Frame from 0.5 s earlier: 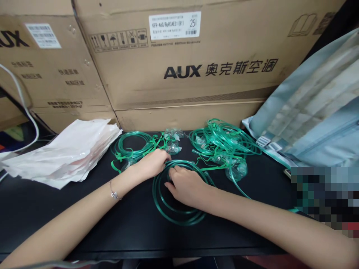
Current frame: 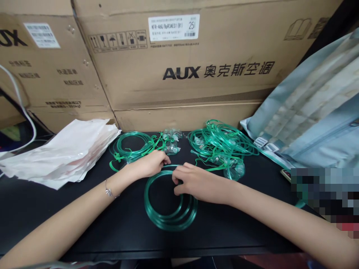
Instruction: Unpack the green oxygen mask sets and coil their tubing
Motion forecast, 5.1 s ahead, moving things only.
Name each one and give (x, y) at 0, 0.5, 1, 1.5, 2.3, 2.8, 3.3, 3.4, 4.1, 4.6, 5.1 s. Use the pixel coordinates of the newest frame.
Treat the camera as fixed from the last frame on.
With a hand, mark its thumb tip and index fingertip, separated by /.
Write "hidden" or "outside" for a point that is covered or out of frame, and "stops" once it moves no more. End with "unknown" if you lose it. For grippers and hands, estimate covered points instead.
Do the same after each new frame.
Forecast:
green oxygen tubing: (171, 198) (172, 202) (171, 201) (170, 202) (134, 130) (133, 141) stops
clear green oxygen mask: (130, 161) (130, 161) (130, 161) (130, 161) (130, 161) (130, 161) (130, 161) (130, 161) (179, 165) (185, 162) (184, 168)
green elastic strap: (114, 164) (114, 164) (114, 164) (114, 164) (114, 164) (114, 164) (114, 164) (114, 164) (162, 169) (171, 164) (158, 171)
left hand: (163, 162)/(171, 164) (163, 177)/(172, 165) (162, 175)/(177, 164) (159, 174)/(165, 170) (137, 115)/(136, 117) (135, 134)/(136, 131) (130, 131)/(131, 128) (131, 133)/(130, 133) (169, 180)/(177, 157) (173, 170)/(173, 168) (144, 171)/(138, 178)
right hand: (181, 187)/(178, 194) (173, 199)/(172, 175) (184, 188)/(178, 194) (178, 186)/(166, 168) (153, 120)/(143, 118) (147, 138)/(133, 136) (133, 141)/(128, 137) (137, 138)/(131, 132) (170, 171)/(167, 153) (178, 170)/(175, 151) (180, 170)/(177, 156)

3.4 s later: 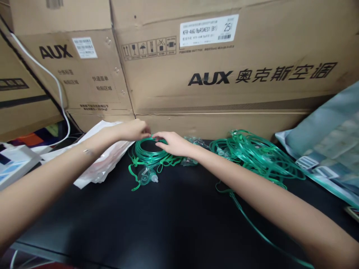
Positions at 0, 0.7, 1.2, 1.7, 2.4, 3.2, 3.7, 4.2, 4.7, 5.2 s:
clear green oxygen mask: (147, 176) (203, 182) (209, 181) (209, 184) (210, 185) (212, 187) (211, 186) (210, 186) (210, 180) (210, 174)
clear green oxygen mask: (189, 161) (189, 161) (189, 161) (189, 161) (189, 161) (189, 161) (189, 161) (189, 161) (199, 181) (207, 212)
green elastic strap: (134, 174) (187, 188) (194, 181) (178, 186) (180, 197) (176, 126) hidden hidden hidden (177, 155)
green elastic strap: (171, 160) (171, 160) (171, 160) (171, 160) (171, 160) (171, 160) (171, 160) (180, 160) (218, 152) (179, 197)
left hand: (151, 139)/(149, 139) (192, 200)/(202, 174) (196, 187)/(195, 184) (163, 183)/(155, 189) (170, 199)/(160, 204) (178, 126)/(175, 127) unknown
right hand: (157, 145)/(151, 138) (194, 190)/(189, 166) (202, 188)/(198, 165) (203, 188)/(200, 171) (209, 191)/(201, 173) (211, 182)/(204, 165) (210, 180)/(204, 168) (205, 196)/(196, 175) (203, 184)/(208, 153) (210, 212)/(199, 190)

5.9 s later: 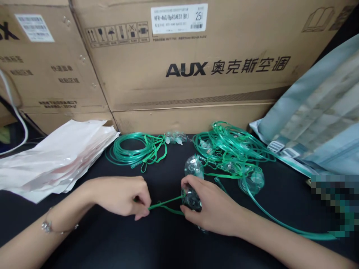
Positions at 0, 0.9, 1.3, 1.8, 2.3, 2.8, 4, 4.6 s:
clear green oxygen mask: (192, 201) (197, 200) (200, 200) (200, 194) (193, 198) (192, 200) (193, 177) (188, 125)
green elastic strap: (164, 205) (159, 209) (147, 204) (124, 172) (161, 136) (169, 147) stops
left hand: (144, 211)/(135, 224) (164, 213)/(147, 216) (135, 213)/(121, 215) (137, 172)/(121, 180) (164, 138)/(158, 137) (165, 141)/(163, 142) (179, 149)/(180, 143) (193, 130)/(185, 118)
right hand: (184, 205)/(183, 191) (195, 197)/(192, 187) (200, 201)/(192, 190) (197, 196)/(190, 186) (181, 206)/(177, 182) (180, 207)/(176, 187) (196, 186)/(180, 158) (191, 134)/(188, 116)

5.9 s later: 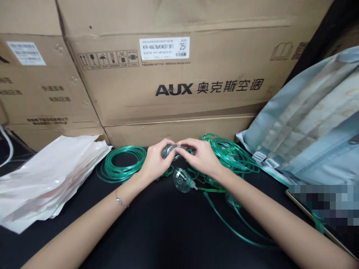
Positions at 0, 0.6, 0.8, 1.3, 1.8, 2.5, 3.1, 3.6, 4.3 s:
clear green oxygen mask: (170, 152) (161, 132) (150, 124) (154, 124) (157, 129) (160, 131) (160, 130) (171, 142) (175, 145)
small metal nose clip: (177, 146) (183, 168) (186, 138) (185, 144) (183, 149) (182, 148) (182, 148) hidden hidden
left hand: (175, 149)/(177, 147) (161, 128)/(166, 129) (149, 116)/(156, 118) (151, 116)/(157, 118) (155, 124)/(159, 123) (158, 125)/(160, 125) (158, 124)/(160, 124) (172, 134)/(166, 137) (170, 157)/(170, 145)
right hand: (178, 148)/(174, 147) (183, 159)/(185, 165) (186, 138)/(185, 142) (185, 146)/(183, 146) (180, 147)/(182, 148) (177, 143)/(180, 141) (179, 146)/(181, 146) (171, 132)/(170, 128) (178, 142)/(174, 135)

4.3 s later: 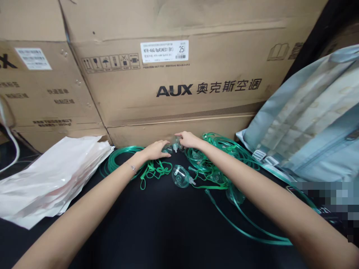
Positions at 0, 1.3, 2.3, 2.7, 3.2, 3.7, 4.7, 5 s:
clear green oxygen mask: (181, 176) (181, 176) (186, 162) (181, 178) (180, 192) (181, 193) (177, 158) (175, 158)
clear green oxygen mask: (176, 144) (176, 149) (179, 149) stops
small metal nose clip: (177, 172) (177, 172) (179, 157) (178, 169) (177, 179) (177, 179) (185, 151) (192, 158)
left hand: (171, 156)/(171, 145) (173, 155)/(175, 146) (175, 160)/(173, 155) (180, 180)/(178, 177) (181, 184)/(182, 191) (183, 182)/(182, 190) (173, 157)/(176, 151) (168, 161)/(173, 161)
right hand: (179, 142)/(175, 135) (179, 142)/(181, 141) (181, 173)/(181, 156) (182, 179)/(177, 167) (179, 186)/(174, 178) (180, 183)/(176, 182) (187, 146)/(186, 149) (192, 155)/(193, 158)

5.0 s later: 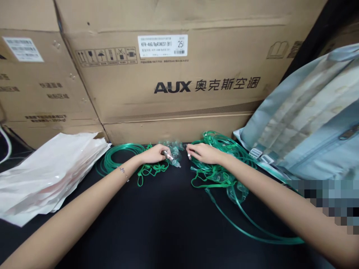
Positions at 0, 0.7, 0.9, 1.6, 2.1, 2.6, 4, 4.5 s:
clear green oxygen mask: (172, 156) (172, 158) (173, 159) (171, 160) (171, 159) (162, 159) (158, 159) (159, 162)
small metal nose clip: (190, 156) (191, 146) (188, 144) (186, 146) stops
left hand: (165, 159)/(170, 159) (163, 163)/(172, 157) (167, 164)/(175, 154) (166, 154)/(171, 158) (164, 153)/(170, 156) (156, 151)/(159, 156) (155, 150)/(160, 151) (210, 198)/(209, 192)
right hand: (190, 153)/(190, 156) (190, 146)/(192, 144) (191, 146)/(187, 144) (186, 147)/(182, 145) (188, 147)/(184, 147) (193, 140)/(186, 141) (183, 153)/(175, 139) (230, 196)/(219, 172)

